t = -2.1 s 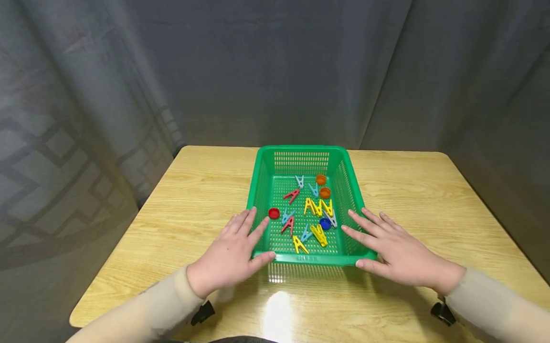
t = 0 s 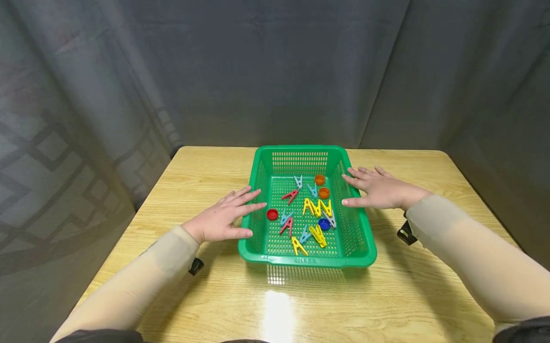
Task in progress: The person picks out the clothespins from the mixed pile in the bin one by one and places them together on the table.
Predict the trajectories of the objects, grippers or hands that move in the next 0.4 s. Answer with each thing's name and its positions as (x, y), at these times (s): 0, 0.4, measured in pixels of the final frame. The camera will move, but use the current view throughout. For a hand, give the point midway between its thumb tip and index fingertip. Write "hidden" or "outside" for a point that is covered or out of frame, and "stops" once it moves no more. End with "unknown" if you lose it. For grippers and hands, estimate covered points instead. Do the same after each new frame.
right hand: (348, 190) (324, 176)

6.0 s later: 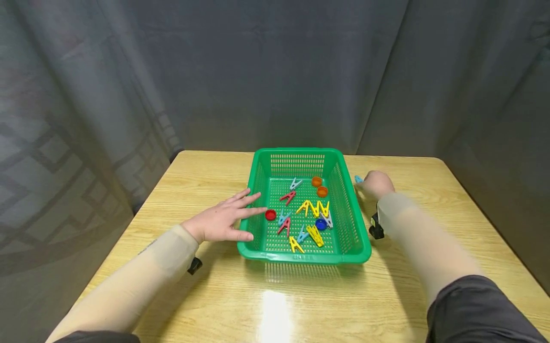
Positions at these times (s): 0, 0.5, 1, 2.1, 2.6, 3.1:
right hand: (366, 188) (365, 191) (365, 194) (368, 174) (364, 159) (346, 151)

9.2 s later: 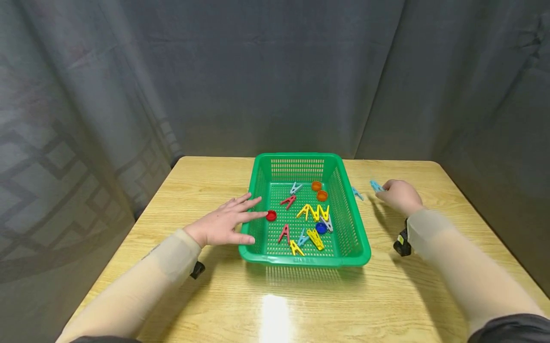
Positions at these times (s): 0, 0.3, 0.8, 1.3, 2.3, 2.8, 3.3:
light blue clothespin: (376, 187) (372, 188) (366, 190) stops
right hand: (387, 192) (382, 196) (375, 199) (372, 200) (375, 190) (367, 171) (352, 157)

